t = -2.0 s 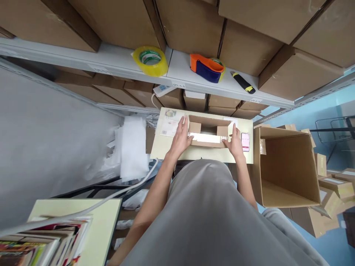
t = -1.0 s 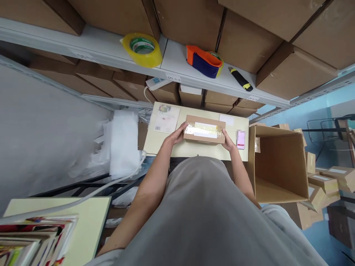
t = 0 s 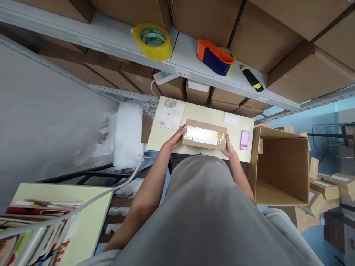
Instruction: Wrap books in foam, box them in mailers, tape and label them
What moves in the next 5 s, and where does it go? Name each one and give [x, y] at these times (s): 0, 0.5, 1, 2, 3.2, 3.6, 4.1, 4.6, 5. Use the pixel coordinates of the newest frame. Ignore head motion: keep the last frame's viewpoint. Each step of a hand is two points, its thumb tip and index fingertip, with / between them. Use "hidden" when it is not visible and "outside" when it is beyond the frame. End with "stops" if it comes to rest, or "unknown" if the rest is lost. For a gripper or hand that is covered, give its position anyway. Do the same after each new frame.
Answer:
small brown cardboard mailer box: [205, 135] [205, 131] [206, 127] [196, 127] stops
orange and blue tape dispenser: [215, 58] [215, 58] [215, 58] [215, 58] [210, 117] [211, 128] [205, 134] [208, 137] [222, 135]
left hand: [189, 128]/[191, 125] [189, 124]/[193, 123] [191, 121]/[186, 118] [196, 110]/[196, 102] [203, 132]/[202, 129] [202, 139]/[202, 138] [200, 127]/[197, 126] [200, 128]/[196, 131] [184, 123]/[182, 124]
right hand: [226, 132]/[215, 136] [226, 129]/[216, 132] [224, 126]/[224, 124] [222, 118]/[226, 111] [205, 128]/[203, 121] [202, 135]/[197, 129] [202, 143]/[201, 132] [206, 143]/[209, 144] [219, 141]/[225, 141]

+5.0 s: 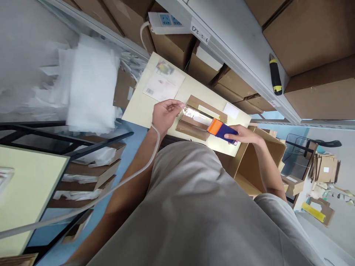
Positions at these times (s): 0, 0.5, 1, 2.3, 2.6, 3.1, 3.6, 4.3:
small brown cardboard mailer box: [200, 118] [200, 118] [200, 118] [200, 122] [205, 123] stops
orange and blue tape dispenser: [223, 132] [216, 122] [222, 121] [212, 124] [212, 124] [233, 134] [248, 143] [231, 133]
left hand: [185, 105]/[182, 105] [180, 103]/[178, 104] [179, 99]/[177, 99] [182, 107]/[179, 107] [188, 111]/[185, 109] [189, 112]/[187, 108] [190, 112]/[188, 107] [190, 112]/[187, 104]
right hand: [222, 139]/[226, 139] [216, 128]/[221, 129] [222, 127]/[226, 128] [212, 130]/[216, 131] [211, 131]/[218, 131] [234, 142]/[235, 143] [247, 146]/[250, 147] [231, 137]/[232, 136]

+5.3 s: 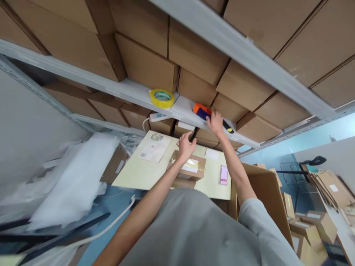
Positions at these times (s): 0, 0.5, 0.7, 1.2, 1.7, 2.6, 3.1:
small brown cardboard mailer box: [189, 167] [189, 167] [189, 167] [190, 165] [194, 155] [189, 163] [186, 162]
left hand: [192, 140]/[191, 133] [181, 163]/[174, 159] [185, 164]/[173, 162] [178, 163]/[170, 158] [171, 163]/[171, 158] [164, 155]/[167, 155] unknown
right hand: [208, 117]/[211, 111] [201, 167]/[206, 167] [199, 166]/[205, 167] [204, 167]/[206, 168] [206, 170]/[207, 170] [211, 165]/[205, 166] [206, 167]/[201, 171]

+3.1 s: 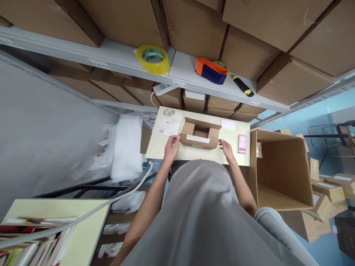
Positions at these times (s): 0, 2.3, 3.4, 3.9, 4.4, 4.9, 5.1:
small brown cardboard mailer box: [200, 134] [194, 128] stops
white paperback book: [170, 123] [170, 123] [166, 125] [161, 129] [211, 128] [213, 126] [214, 129]
right hand: [221, 138]/[216, 141] [226, 133]/[230, 130] [169, 130]/[174, 130] [158, 134]/[163, 133] [205, 136]/[207, 137] [218, 129]/[214, 129] [217, 130]/[214, 131]

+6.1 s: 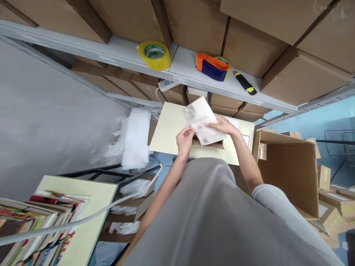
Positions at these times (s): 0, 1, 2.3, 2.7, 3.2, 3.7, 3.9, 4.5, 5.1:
small brown cardboard mailer box: [210, 143] hidden [211, 135] [210, 131] [206, 133] [204, 139] stops
white paperback book: [204, 121] [206, 131] [213, 136] [210, 132] [205, 137] [205, 137] [205, 137] hidden hidden
left hand: [196, 129]/[193, 129] [198, 127]/[197, 129] [207, 136]/[206, 136] [201, 132]/[204, 128] [185, 135]/[185, 137] [195, 151]/[192, 141] [192, 141]/[183, 126] [189, 137]/[188, 134] [190, 135]/[187, 133]

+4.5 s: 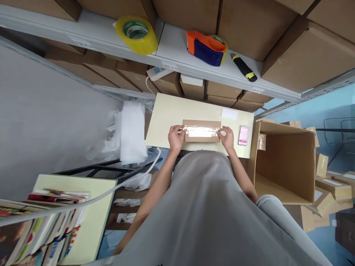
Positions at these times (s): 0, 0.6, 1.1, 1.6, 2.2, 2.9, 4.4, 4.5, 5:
small brown cardboard mailer box: [201, 132] [201, 129] [201, 130] [195, 127] stops
orange and blue tape dispenser: [206, 49] [206, 49] [206, 49] [202, 45] [201, 99] [203, 128] [212, 126] [209, 125] [206, 124]
left hand: [185, 130]/[184, 127] [186, 128]/[183, 126] [187, 125]/[183, 122] [198, 73]/[195, 66] [197, 116]/[195, 111] [192, 131]/[189, 124] [173, 125]/[173, 129] stops
right hand: [217, 131]/[217, 132] [217, 129]/[218, 128] [214, 124]/[218, 123] [208, 54]/[212, 44] [198, 106]/[201, 100] [199, 137]/[197, 128] [210, 131]/[223, 131] [207, 129]/[221, 129] [204, 128]/[214, 129]

